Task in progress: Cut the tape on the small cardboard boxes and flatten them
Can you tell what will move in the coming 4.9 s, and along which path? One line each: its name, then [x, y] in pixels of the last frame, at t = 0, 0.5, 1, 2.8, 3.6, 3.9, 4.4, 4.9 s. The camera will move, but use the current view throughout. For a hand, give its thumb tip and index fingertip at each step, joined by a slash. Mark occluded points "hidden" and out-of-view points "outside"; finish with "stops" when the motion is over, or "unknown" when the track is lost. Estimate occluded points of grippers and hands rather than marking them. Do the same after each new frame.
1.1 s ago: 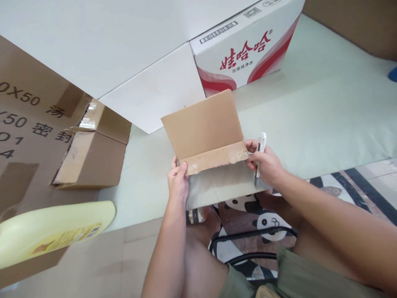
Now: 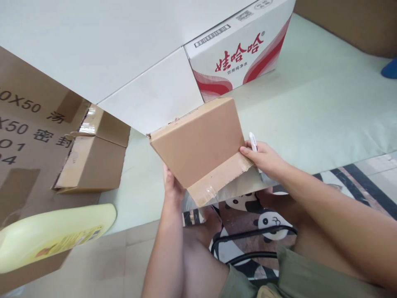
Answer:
small brown cardboard box: [200, 149] [203, 148] [209, 144] [207, 148] [207, 148] stops
right hand: [237, 149]/[238, 153] [241, 146]/[241, 152] [242, 148]/[237, 144] [234, 159]/[234, 144] [231, 161]/[234, 142] [232, 162]/[234, 143] stops

